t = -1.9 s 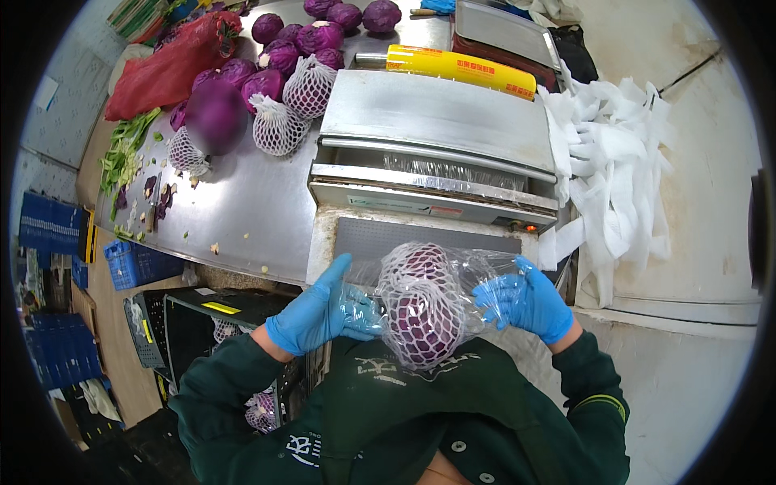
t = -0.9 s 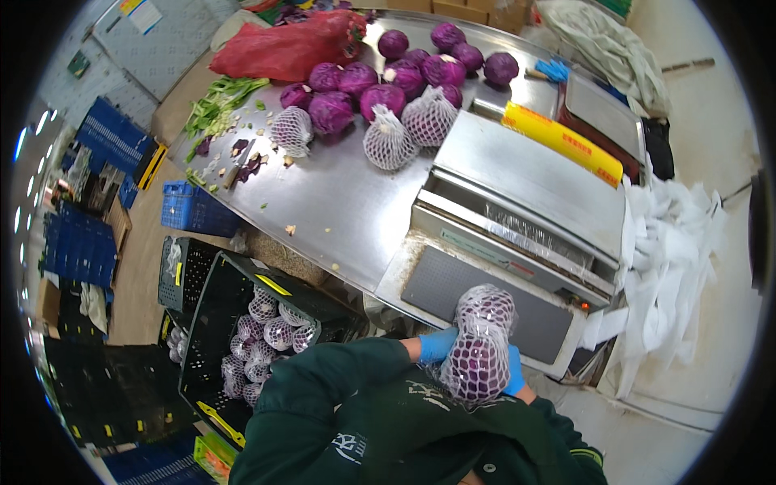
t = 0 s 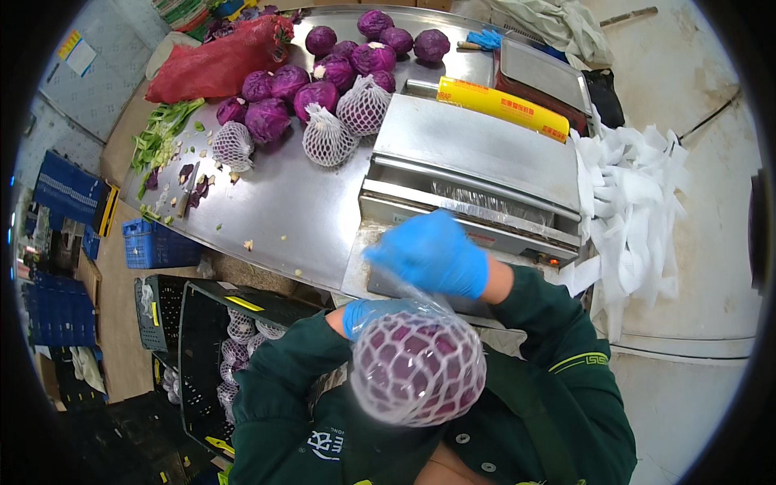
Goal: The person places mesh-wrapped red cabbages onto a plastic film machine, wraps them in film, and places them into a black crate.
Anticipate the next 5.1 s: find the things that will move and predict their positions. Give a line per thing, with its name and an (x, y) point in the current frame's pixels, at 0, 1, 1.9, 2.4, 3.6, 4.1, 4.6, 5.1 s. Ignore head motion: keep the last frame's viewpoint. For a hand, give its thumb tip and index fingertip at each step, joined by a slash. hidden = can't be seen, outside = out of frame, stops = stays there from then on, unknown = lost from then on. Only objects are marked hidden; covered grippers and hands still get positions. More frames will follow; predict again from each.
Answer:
two-pack of red cabbages in mesh and film: (418, 366) (405, 315) (325, 236) (317, 228) stops
red cabbage in white mesh: (233, 145) (233, 145) (233, 145) (243, 144) (495, 153) (495, 153) (495, 158) (491, 204)
sheet of clear plastic film: hidden hidden hidden hidden (483, 214) (491, 258) (482, 157) (483, 206)
left hand: (422, 330)/(454, 326) (330, 311)/(376, 244) (309, 210)/(312, 210) (231, 130)/(234, 135) (434, 187)/(414, 182) (415, 268)/(412, 272) (434, 151)/(457, 128) (464, 233)/(477, 196)
right hand: (387, 265)/(366, 253) (397, 286)/(367, 286) (291, 168)/(286, 148) (238, 133)/(245, 142) (547, 213)/(566, 195) (569, 294)/(550, 282) (526, 170)/(525, 129) (507, 231)/(503, 203)

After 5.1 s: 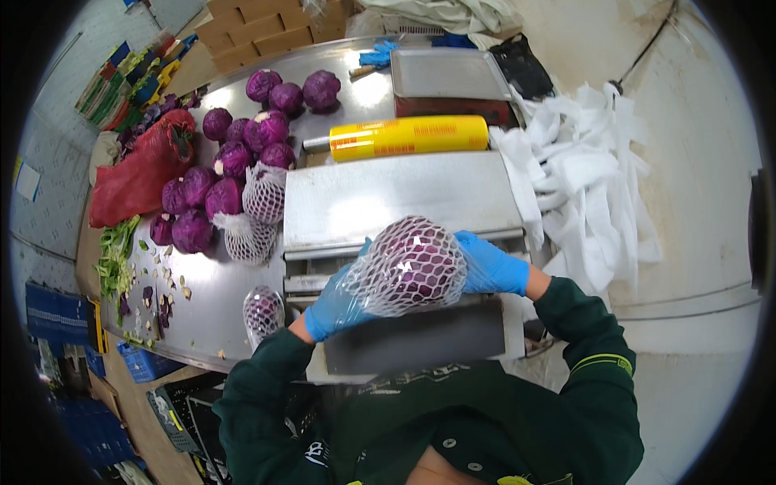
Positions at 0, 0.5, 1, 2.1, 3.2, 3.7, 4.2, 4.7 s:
red cabbage in white mesh: (415, 263) (403, 341) (406, 389) (404, 392) (389, 419) (319, 447) (288, 473) (342, 482)
sheet of clear plastic film: (406, 269) (403, 344) (408, 391) hidden hidden hidden hidden hidden
left hand: (394, 305)/(397, 260) (387, 348)/(398, 321) (351, 382)/(380, 403) (395, 380)/(410, 383) (357, 377)/(366, 363) (341, 468)/(300, 416) (270, 477)/(272, 467) outside/(330, 484)
right hand: (439, 287)/(428, 257) (429, 339)/(414, 323) (457, 363)/(448, 379) (428, 390)/(432, 384) (328, 420)/(313, 418) (315, 407)/(296, 395) (271, 391)/(275, 395) (278, 404)/(283, 408)

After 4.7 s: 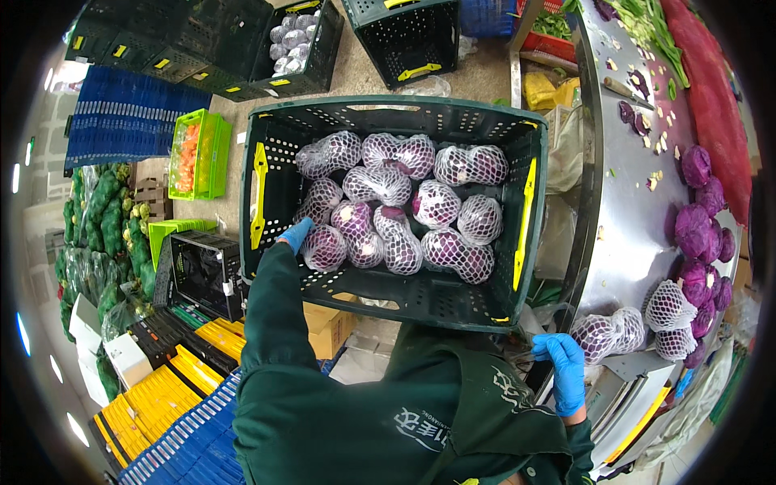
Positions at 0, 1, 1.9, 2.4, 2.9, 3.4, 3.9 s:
red cabbage in white mesh: (668, 307) (668, 307) (665, 299) (678, 369) (615, 442) (620, 449) (620, 449)
left hand: (313, 217)/(315, 228) (324, 222)/(307, 222) (676, 271)/(671, 247) (688, 348)/(680, 347) (620, 430)/(613, 418) (602, 411)/(604, 405) (658, 434)/(656, 456)
right hand: (550, 342)/(540, 339) (533, 335)/(526, 329) (668, 295)/(665, 293) (685, 361)/(691, 347) (627, 443)/(626, 431) (562, 456)/(577, 449) outside

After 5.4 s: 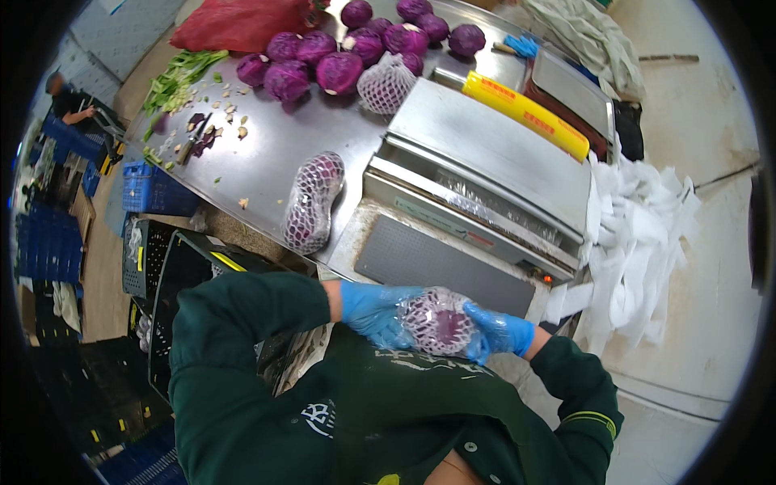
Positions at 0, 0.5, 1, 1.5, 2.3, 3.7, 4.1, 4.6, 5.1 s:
red cabbage in white mesh: (438, 321) (429, 320) (434, 328) (397, 387) (360, 368) (269, 184) stops
red cabbage in white mesh: (387, 85) (387, 85) (387, 85) (387, 85) (387, 85) (379, 105) (385, 108) (523, 177) (520, 172)
left hand: (424, 284)/(431, 323) (382, 283)/(382, 305) (424, 328)/(435, 319) (435, 348)/(449, 359) (382, 314)/(406, 299) (299, 115)/(311, 126) (354, 73)/(368, 79) (501, 151)/(493, 146) (465, 192)/(461, 189)
right hand: (473, 299)/(449, 317) (513, 315)/(491, 336) (454, 328)/(451, 326) (462, 336)/(494, 321) (314, 325)/(339, 294) (364, 66)/(377, 72) (382, 65)/(388, 72) (551, 134)/(539, 139) (544, 240)/(550, 218)

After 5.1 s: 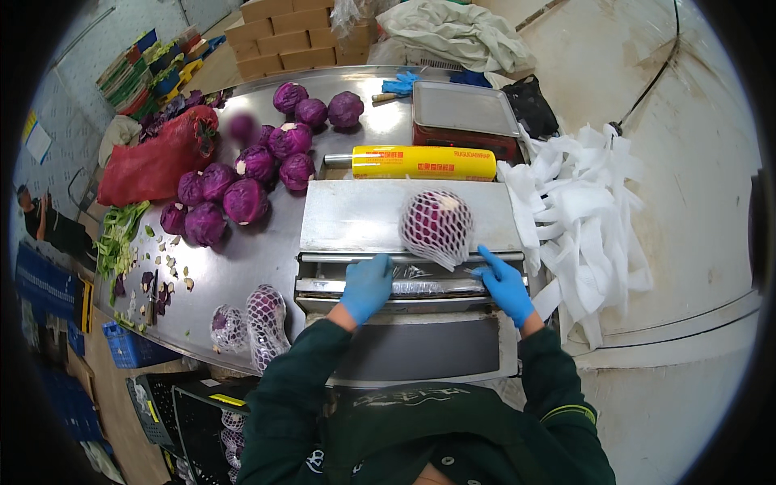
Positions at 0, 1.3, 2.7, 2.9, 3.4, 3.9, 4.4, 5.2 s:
red cabbage in white mesh: (436, 226) (441, 340) (414, 396) (412, 398) (385, 449) (402, 411) (357, 416) (200, 335)
left hand: (392, 272)/(387, 270) (419, 377)/(405, 305) (390, 399)/(392, 402) (411, 396)/(420, 391) (391, 418)/(413, 423) (375, 380)/(376, 361) (299, 455)/(299, 385) (182, 318)/(184, 314)
right hand: (485, 276)/(484, 251) (469, 367)/(456, 324) (443, 390)/(445, 397) (438, 389)/(440, 390) (472, 398)/(497, 375) (330, 429)/(317, 417) (321, 374)/(311, 371) (327, 371)/(321, 357)

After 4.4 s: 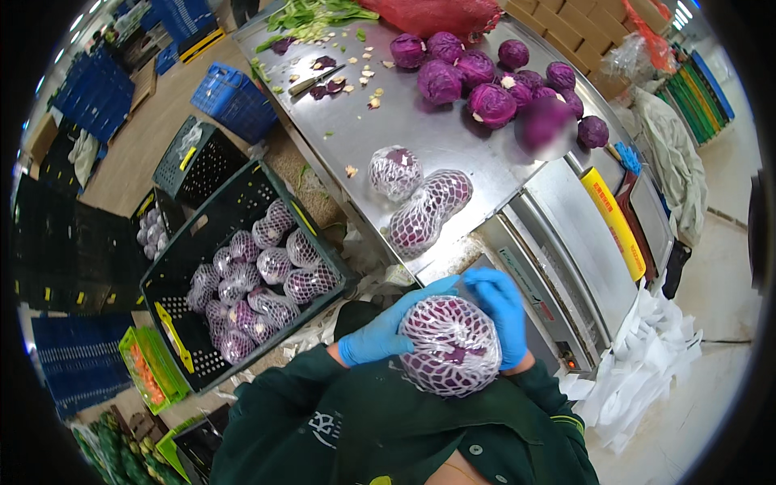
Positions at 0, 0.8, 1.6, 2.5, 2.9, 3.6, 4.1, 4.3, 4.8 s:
red cabbage in white mesh: (449, 346) (342, 147) (335, 147) (350, 150) stops
bunch of white foam mesh sleeves: (649, 346) (649, 346) (644, 377) (666, 353) (569, 63) (371, 90) (372, 90) (367, 96) (386, 78)
single white foam mesh sleeve: hidden hidden hidden hidden hidden (298, 58) (296, 48) (283, 56) (392, 2)
left hand: (418, 347)/(448, 280) (346, 119)/(345, 118) (326, 107)/(321, 116) (378, 89)/(379, 86) (389, 120)/(401, 112) (304, 52)/(311, 50) (340, 55)/(338, 48) (306, 57)/(301, 47) (382, 24)/(387, 7)
right hand: (483, 290)/(472, 280) (464, 289)/(466, 274) (626, 368)/(644, 390) (673, 368)/(685, 361) (588, 84)/(584, 50) (358, 100)/(368, 76) (401, 112)/(407, 94) (404, 118)/(408, 110) (431, 38)/(439, 20)

